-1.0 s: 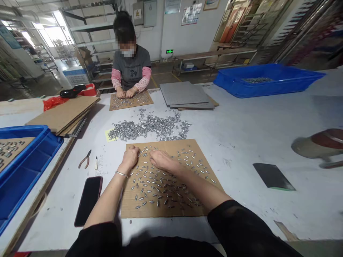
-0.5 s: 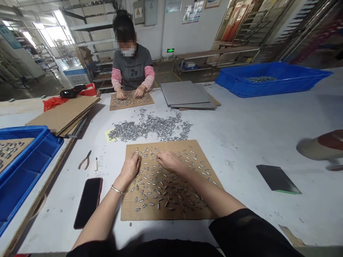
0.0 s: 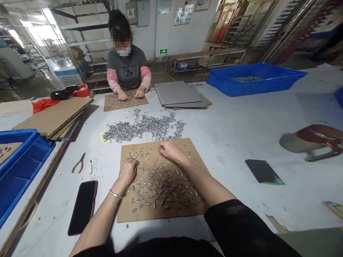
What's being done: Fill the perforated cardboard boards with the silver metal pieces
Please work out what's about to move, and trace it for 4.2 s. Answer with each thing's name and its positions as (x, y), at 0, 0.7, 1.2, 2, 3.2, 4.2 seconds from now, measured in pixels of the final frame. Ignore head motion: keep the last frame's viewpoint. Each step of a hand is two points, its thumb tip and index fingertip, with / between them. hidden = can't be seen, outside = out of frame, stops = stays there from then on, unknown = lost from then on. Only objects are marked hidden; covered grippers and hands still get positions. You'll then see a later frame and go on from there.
left hand: (136, 164)/(139, 166) (132, 157)/(136, 158) (134, 156)/(135, 158) (138, 157)/(138, 158) (133, 152)/(135, 155) (132, 152)/(133, 154)
right hand: (161, 150)/(160, 153) (150, 155)/(151, 157) (142, 157)/(143, 158) (142, 155)/(142, 157) (151, 150)/(151, 154) (148, 152)/(148, 156)

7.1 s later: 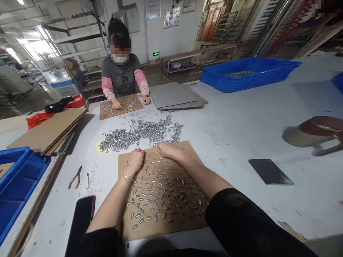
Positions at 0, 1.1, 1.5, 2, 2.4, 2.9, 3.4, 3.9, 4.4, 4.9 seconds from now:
small silver metal piece: hidden hidden hidden (157, 139) (157, 141) (160, 145) (164, 153) (167, 152) (165, 150) hidden
left hand: (141, 156)/(144, 158) (140, 154)/(142, 157) (136, 150)/(137, 153) (111, 167)/(113, 169) (130, 164)/(131, 166) (123, 163)/(124, 165) (124, 174)/(127, 177) (125, 174)/(126, 177) (126, 174)/(126, 177) (123, 170)/(126, 173)
right hand: (158, 150)/(161, 154) (158, 149)/(160, 152) (160, 144)/(160, 143) (156, 144)/(157, 142) (157, 143)/(158, 143) (161, 146)/(161, 148) (165, 153)/(165, 156) (169, 152)/(166, 153) (167, 151)/(164, 150) (170, 157)/(171, 159)

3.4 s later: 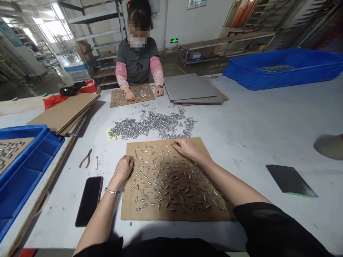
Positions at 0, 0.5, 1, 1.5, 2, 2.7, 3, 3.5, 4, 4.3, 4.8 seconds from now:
small silver metal piece: hidden hidden hidden hidden hidden hidden hidden hidden (167, 129) (169, 129) (157, 143)
left hand: (131, 160)/(133, 163) (132, 160)/(132, 163) (133, 160)/(132, 163) (130, 156)/(133, 159) (134, 155)/(135, 157) (135, 160)/(136, 162) (134, 152)/(134, 154) (129, 147)/(131, 149) (127, 148)/(130, 149) (130, 148)/(132, 149) (147, 152)/(148, 154)
right hand: (174, 145)/(173, 148) (178, 145)/(175, 145) (176, 143)/(173, 142) (178, 150)/(179, 152) (141, 151)/(144, 152) (144, 147)/(145, 149) (140, 149)/(141, 150) (152, 139)/(152, 139) (169, 134)/(166, 133) (171, 133)/(169, 133) (159, 143)/(160, 146)

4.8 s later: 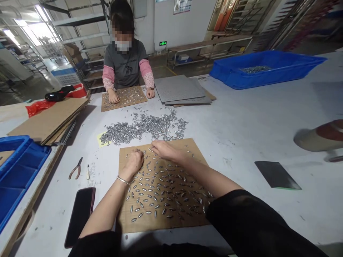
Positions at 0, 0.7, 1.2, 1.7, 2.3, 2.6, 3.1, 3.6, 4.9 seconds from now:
small silver metal piece: (151, 148) (138, 152) (133, 146) (141, 149) (147, 158) hidden hidden hidden hidden
left hand: (141, 157)/(142, 159) (130, 154)/(132, 156) (137, 150)/(136, 147) (135, 155)/(138, 155) (133, 161)/(137, 162) (134, 159)/(137, 162) (129, 155)/(132, 156) (124, 157)/(127, 157) (144, 141)/(144, 143)
right hand: (153, 148)/(154, 150) (141, 153)/(140, 157) (134, 146)/(134, 145) (142, 151)/(141, 150) (150, 159)/(148, 159) (148, 160)/(145, 162) (146, 156)/(148, 159) (144, 152)/(145, 154) (158, 139)/(156, 139)

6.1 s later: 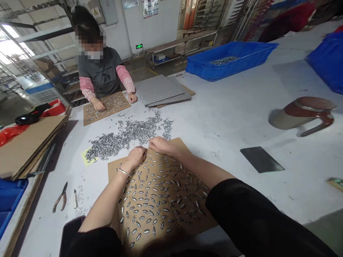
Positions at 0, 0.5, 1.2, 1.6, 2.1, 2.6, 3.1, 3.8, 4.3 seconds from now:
small silver metal piece: hidden hidden hidden hidden hidden hidden hidden (162, 132) (157, 160)
left hand: (144, 154)/(145, 157) (138, 149)/(139, 152) (146, 141)/(148, 143) (144, 140)/(146, 141) (142, 146)/(145, 146) (154, 169)/(157, 172) (149, 161)/(151, 164) (153, 169)/(153, 173) (148, 165)/(150, 168)
right hand: (150, 145)/(152, 149) (156, 149)/(156, 152) (155, 139)/(154, 140) (161, 150)/(164, 153) (157, 153)/(159, 155) (164, 149)/(167, 153) (164, 140)/(163, 141) (162, 135)/(162, 135) (160, 161)/(160, 162)

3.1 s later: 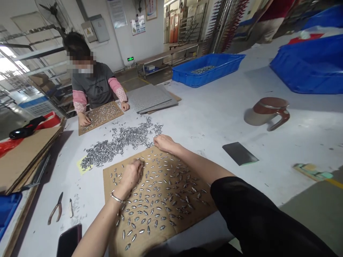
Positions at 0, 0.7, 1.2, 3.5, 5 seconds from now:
small silver metal piece: hidden (153, 136) (150, 163) hidden hidden
left hand: (142, 164)/(144, 167) (146, 171)/(147, 175) (142, 168)/(144, 171) (107, 206)/(110, 206) (104, 200)/(105, 202)
right hand: (156, 143)/(155, 145) (153, 139)/(154, 139) (152, 164)/(153, 165) (158, 139)/(156, 137) (173, 146)/(169, 147)

